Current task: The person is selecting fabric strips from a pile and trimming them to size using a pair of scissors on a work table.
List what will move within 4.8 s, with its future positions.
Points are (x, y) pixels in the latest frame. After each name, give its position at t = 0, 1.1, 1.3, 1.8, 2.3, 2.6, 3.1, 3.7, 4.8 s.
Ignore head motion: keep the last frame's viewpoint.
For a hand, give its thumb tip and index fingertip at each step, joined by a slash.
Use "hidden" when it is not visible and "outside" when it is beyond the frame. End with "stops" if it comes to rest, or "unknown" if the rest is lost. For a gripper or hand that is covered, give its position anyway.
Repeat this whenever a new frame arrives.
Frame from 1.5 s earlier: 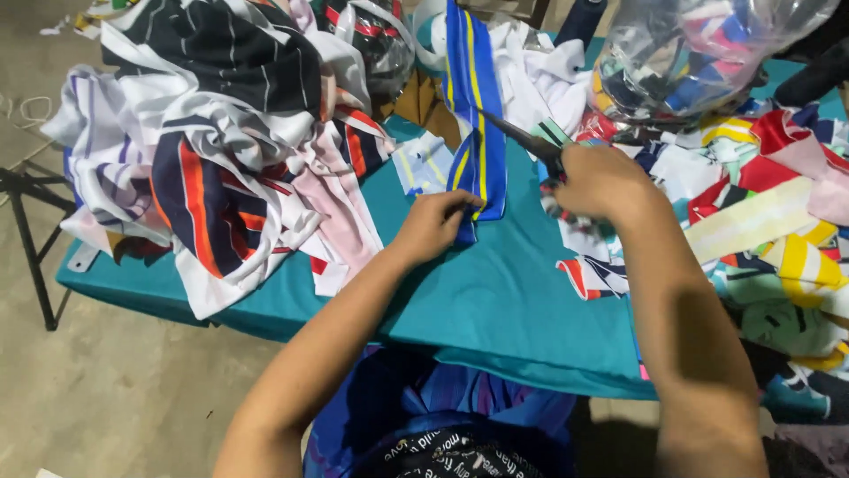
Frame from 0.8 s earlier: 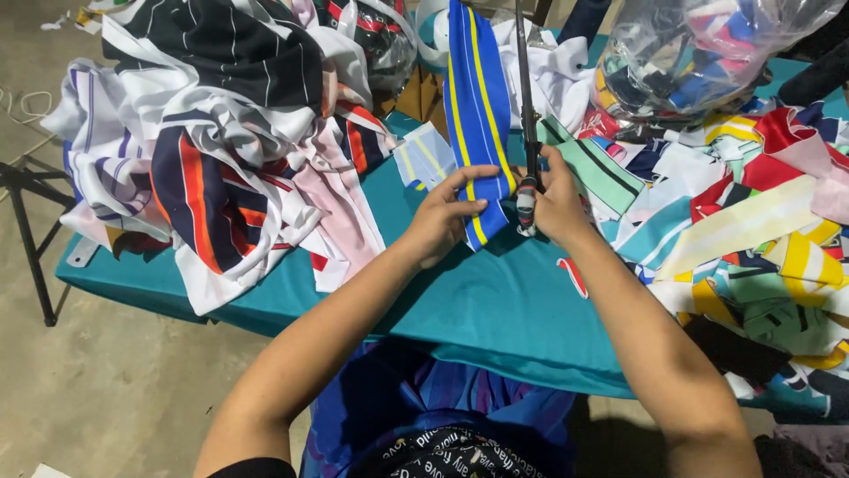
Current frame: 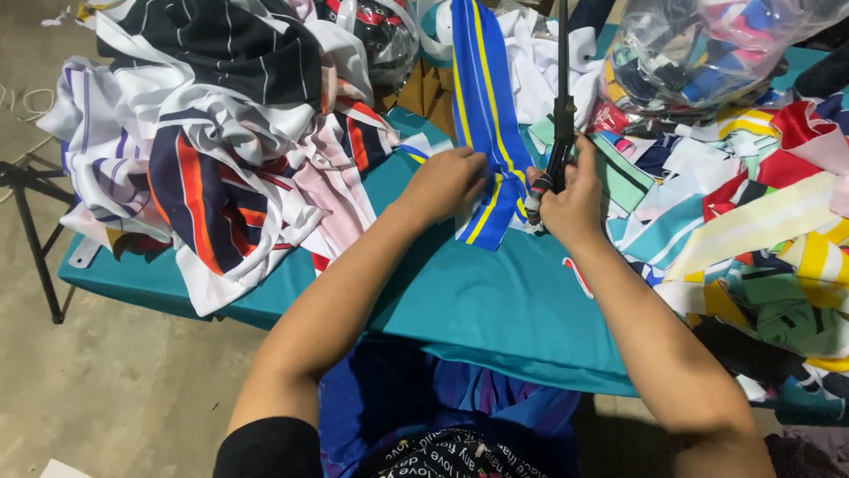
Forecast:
black scissors with cloth-wrapped handles: (562, 126) (562, 123) (569, 120) (570, 118) (569, 120) (567, 118) (564, 121) (569, 122) (538, 154)
blue fabric strip with yellow stripes: (488, 139) (493, 169) (496, 170) (502, 176) (491, 171) (487, 169) (490, 167) (487, 166) (470, 163)
left hand: (487, 183)/(483, 179) (480, 192)/(485, 182) (453, 176)/(463, 170) (500, 199)/(491, 189) (498, 175)/(506, 152) (502, 187)/(495, 146) (495, 178)/(503, 171) (474, 144)/(478, 122) (440, 124)/(458, 117)
right hand: (530, 167)/(565, 134) (531, 166)/(569, 133) (536, 165)/(577, 129) (537, 163)/(580, 126) (534, 164)/(576, 129) (532, 166)/(576, 129) (529, 169)/(571, 132) (529, 167)/(580, 126) (517, 200)/(526, 155)

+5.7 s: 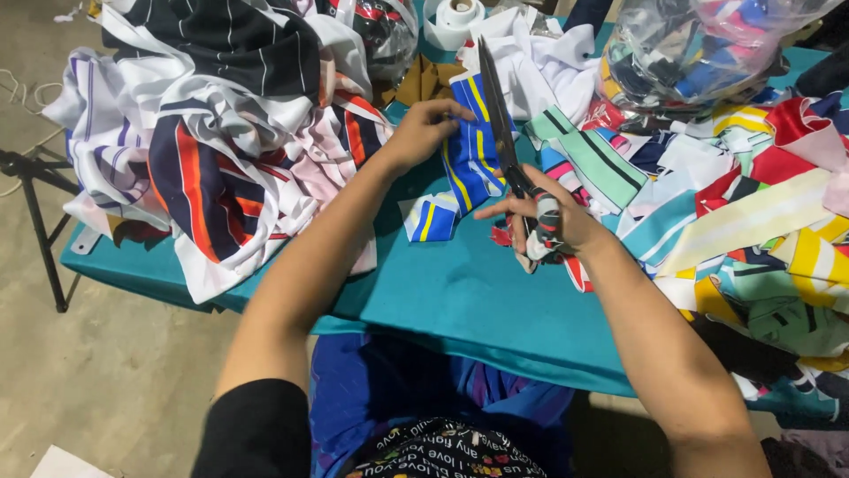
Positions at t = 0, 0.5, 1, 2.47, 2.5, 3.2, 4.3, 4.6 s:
black scissors with cloth-wrapped handles: (513, 173) (500, 174) (502, 177) (475, 186) (474, 184) (476, 185) (471, 189) (466, 190)
blue fabric strip with yellow stripes: (472, 157) (466, 153) (464, 153) (458, 153) stops
left hand: (460, 126)/(478, 117) (455, 135)/(469, 123) (449, 123)/(469, 104) (457, 134)/(448, 67) (458, 134)/(448, 67) (458, 136)/(451, 68) (457, 141)/(451, 78) (458, 142)/(453, 78)
right hand: (511, 203)/(494, 173) (513, 222)/(489, 189) (514, 241)/(487, 202) (503, 239)/(468, 219) (511, 238)/(469, 220) (485, 240)/(471, 220) (467, 245)/(463, 220) (466, 262)/(455, 212)

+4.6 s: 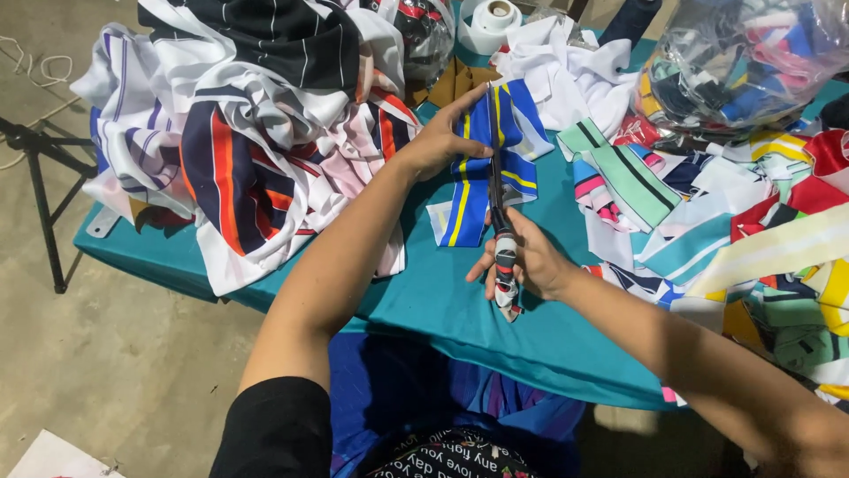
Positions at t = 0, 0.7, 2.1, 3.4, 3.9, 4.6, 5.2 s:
left hand: (490, 151)/(488, 87) (486, 147)/(484, 79) (483, 136)/(478, 68) (477, 123)/(473, 60) (483, 140)/(483, 69) (469, 98)/(476, 69) (483, 135)/(482, 67)
right hand: (493, 272)/(482, 220) (499, 242)/(485, 222) (491, 252)/(483, 223) (497, 253)/(482, 225) (497, 255)/(484, 218) (489, 255)/(484, 219) (499, 254)/(486, 221)

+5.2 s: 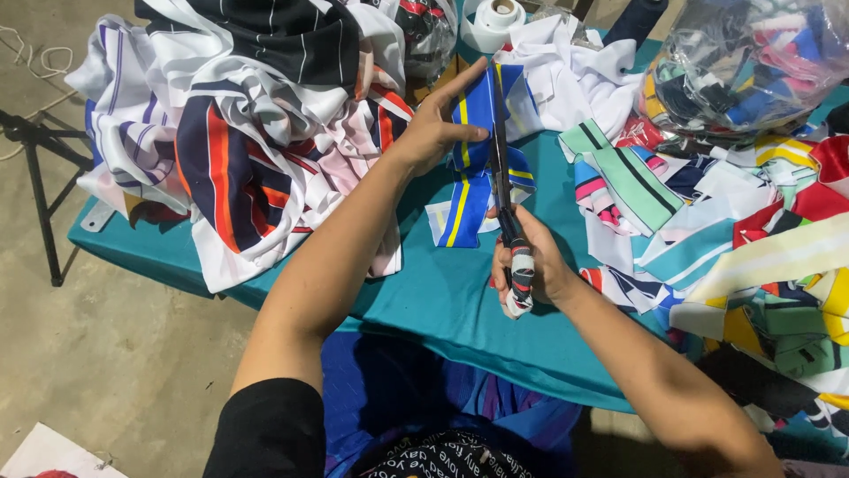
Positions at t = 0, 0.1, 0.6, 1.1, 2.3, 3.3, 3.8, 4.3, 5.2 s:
left hand: (483, 133)/(483, 63) (485, 135)/(482, 63) (484, 138)/(483, 67) (476, 115)/(478, 63) (470, 103)/(471, 66) (481, 131)/(475, 61) (474, 123)/(474, 65) (480, 140)/(479, 67) (481, 136)/(478, 65)
right hand: (498, 254)/(485, 221) (497, 254)/(486, 221) (497, 258)/(484, 219) (487, 250)/(481, 220) (489, 257)/(479, 224) (487, 259)/(483, 220) (492, 252)/(481, 221) (522, 252)/(487, 217) (489, 254)/(481, 215)

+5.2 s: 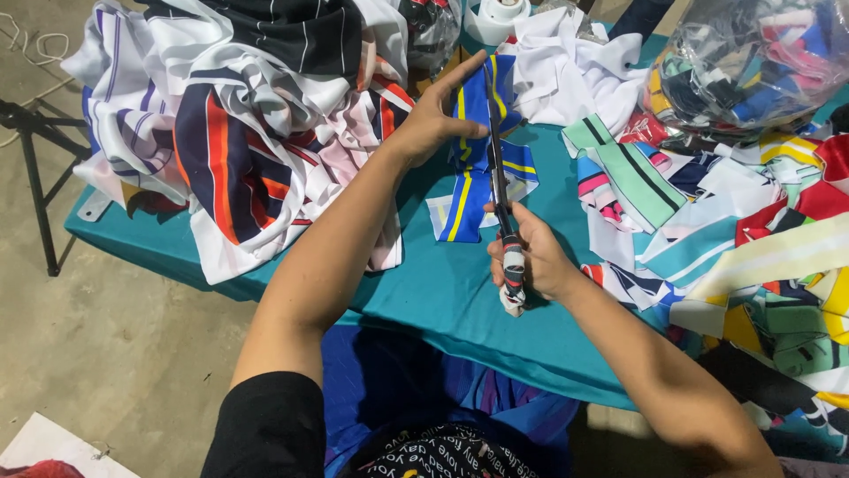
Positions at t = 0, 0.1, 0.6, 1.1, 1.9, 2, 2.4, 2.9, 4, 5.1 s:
left hand: (484, 129)/(482, 57) (480, 115)/(480, 55) (476, 107)/(475, 58) (480, 129)/(482, 56) (479, 128)/(479, 55) (479, 127)/(480, 54) (473, 90)/(476, 57) (481, 122)/(473, 52) (485, 127)/(474, 55) (486, 129)/(479, 58)
right hand: (490, 248)/(482, 209) (488, 247)/(481, 210) (505, 246)/(483, 213) (498, 231)/(485, 210) (504, 240)/(485, 209) (493, 240)/(484, 210) (490, 242)/(481, 210) (517, 245)/(486, 214) (494, 245)/(486, 209) (511, 240)/(489, 212)

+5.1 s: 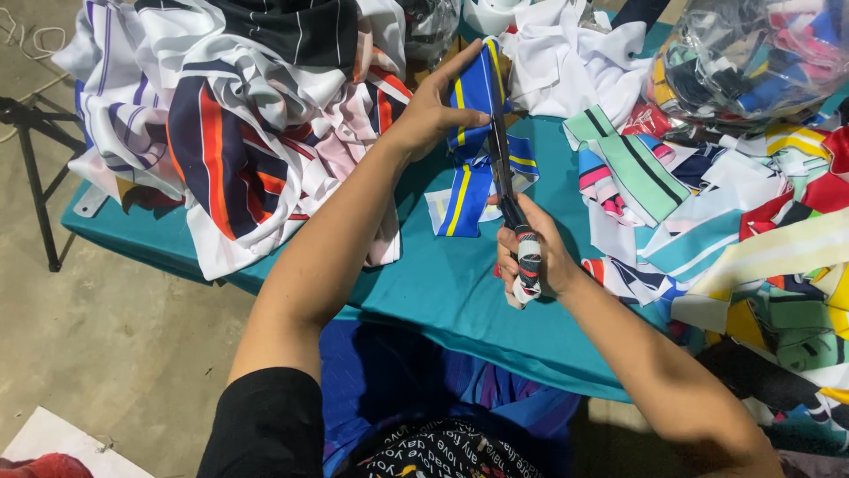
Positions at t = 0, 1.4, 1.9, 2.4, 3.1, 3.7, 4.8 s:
left hand: (485, 120)/(478, 46) (473, 92)/(470, 42) (480, 116)/(476, 44) (485, 121)/(478, 46) (486, 124)/(480, 46) (480, 85)/(464, 48) (481, 77)/(484, 84)
right hand: (510, 233)/(488, 205) (502, 230)/(485, 203) (498, 232)/(487, 204) (497, 229)/(489, 205) (491, 232)/(489, 200) (488, 240)/(486, 200) (496, 233)/(488, 206)

